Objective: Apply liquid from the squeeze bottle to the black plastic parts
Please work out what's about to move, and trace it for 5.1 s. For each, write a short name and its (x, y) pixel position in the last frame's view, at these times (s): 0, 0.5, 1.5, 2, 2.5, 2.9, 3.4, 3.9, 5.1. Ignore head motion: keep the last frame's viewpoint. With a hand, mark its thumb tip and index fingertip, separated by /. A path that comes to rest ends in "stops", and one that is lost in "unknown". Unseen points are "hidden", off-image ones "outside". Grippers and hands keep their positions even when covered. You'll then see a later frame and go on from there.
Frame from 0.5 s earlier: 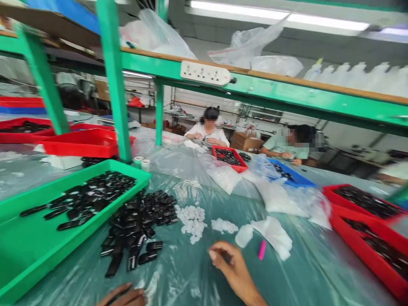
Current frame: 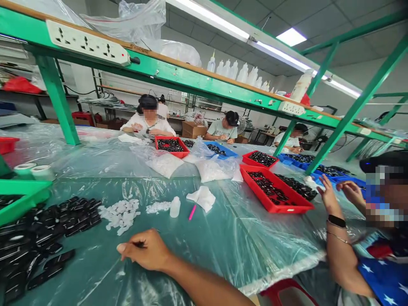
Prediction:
translucent squeeze bottle: (175, 207) (175, 207) (175, 207) (175, 207) (169, 207) (163, 207) (161, 206) (163, 210) (163, 211)
black plastic part: (45, 276) (45, 276) (45, 276) (51, 282) (87, 243) (99, 234) (113, 226) (111, 220) (111, 224)
right hand: (136, 233)/(131, 234) (125, 247)/(129, 264) (165, 211)/(168, 217) (183, 219)/(189, 204) unknown

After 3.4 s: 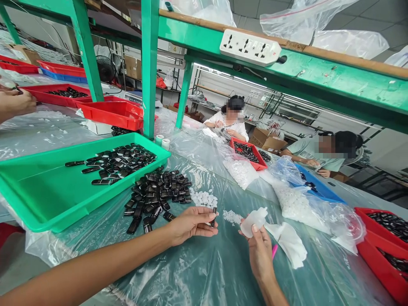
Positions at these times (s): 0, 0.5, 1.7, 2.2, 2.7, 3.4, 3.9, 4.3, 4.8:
black plastic part: (213, 218) (205, 206) (210, 213) (204, 207) (203, 208) (203, 205) (195, 208) hidden hidden
left hand: (216, 215)/(217, 216) (207, 199)/(205, 202) (214, 216)/(214, 211) (210, 206)/(213, 197) (211, 206)/(214, 200) (210, 211)/(214, 198) (201, 215)/(205, 202) (175, 192)/(184, 180) (175, 186)/(182, 188)

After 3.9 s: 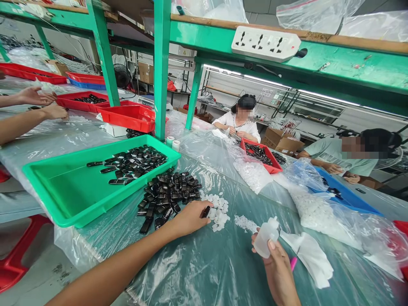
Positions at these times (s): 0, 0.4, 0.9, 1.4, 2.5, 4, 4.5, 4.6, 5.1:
black plastic part: hidden hidden hidden (206, 191) (212, 193) (222, 203) (216, 195) (217, 196) (221, 205)
left hand: (211, 219)/(215, 206) (185, 194)/(194, 182) (185, 188)/(192, 189) (206, 191)/(207, 188) (212, 196)/(212, 192) (218, 203)/(220, 197) (213, 197)/(212, 192) (212, 197)/(212, 192) (221, 208)/(222, 199)

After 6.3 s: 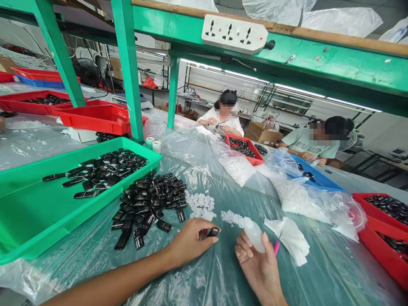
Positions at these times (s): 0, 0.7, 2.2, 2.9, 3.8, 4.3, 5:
translucent squeeze bottle: (253, 234) (242, 242) (243, 251) stops
black plastic part: (213, 232) (213, 240) stops
left hand: (217, 239)/(221, 235) (220, 246)/(226, 239) (218, 252)/(219, 246) (219, 246)/(227, 243) (219, 245)/(225, 242) stops
right hand: (262, 232)/(253, 233) (245, 236)/(238, 235) (238, 247)/(241, 242) (242, 244)/(243, 239) stops

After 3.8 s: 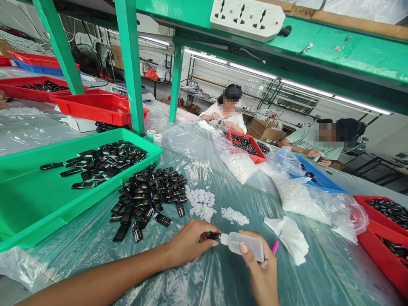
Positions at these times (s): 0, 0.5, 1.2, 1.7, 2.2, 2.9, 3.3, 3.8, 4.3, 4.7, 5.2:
left hand: (219, 242)/(225, 239) (219, 243)/(225, 241) (218, 243)/(222, 241) (218, 245)/(220, 241) (217, 247)/(216, 241) (219, 245)/(218, 237) (218, 245)/(216, 240) (217, 245)/(217, 240) (218, 244)/(218, 239) (220, 245)/(221, 241) (219, 244)/(221, 241)
right hand: (242, 241)/(243, 236) (240, 242)/(243, 237) (241, 242)/(242, 238) (240, 245)/(242, 238) (241, 244)/(242, 240) (250, 234)/(241, 232) (242, 240)/(242, 235) (239, 242)/(241, 236) (241, 244)/(241, 239) (251, 234)/(242, 232) (250, 234)/(242, 232)

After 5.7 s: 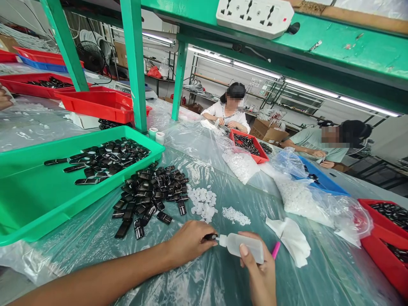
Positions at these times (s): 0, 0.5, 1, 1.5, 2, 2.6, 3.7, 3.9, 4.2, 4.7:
translucent squeeze bottle: (243, 247) (244, 250) (246, 249) (252, 236) (259, 230) (263, 240) stops
black plastic part: (210, 237) (212, 237) (212, 237) (215, 233) (216, 234) (219, 246) (222, 269) (223, 269) (222, 270) (221, 245)
left hand: (218, 243)/(219, 242) (223, 247)/(221, 243) (223, 248)/(220, 241) (225, 245)/(223, 233) (223, 244)/(223, 239) (225, 258)/(225, 257) (225, 287)/(227, 277) (226, 287)/(227, 278) (225, 289)/(227, 279) (229, 258)/(230, 260)
right hand: (242, 242)/(241, 237) (239, 245)/(243, 239) (240, 244)/(244, 239) (258, 235)/(248, 226) (251, 228)/(255, 223) (252, 231)/(258, 227) (219, 233)/(214, 224) (221, 231)/(216, 218) (219, 230)/(211, 224) (231, 229)/(226, 219)

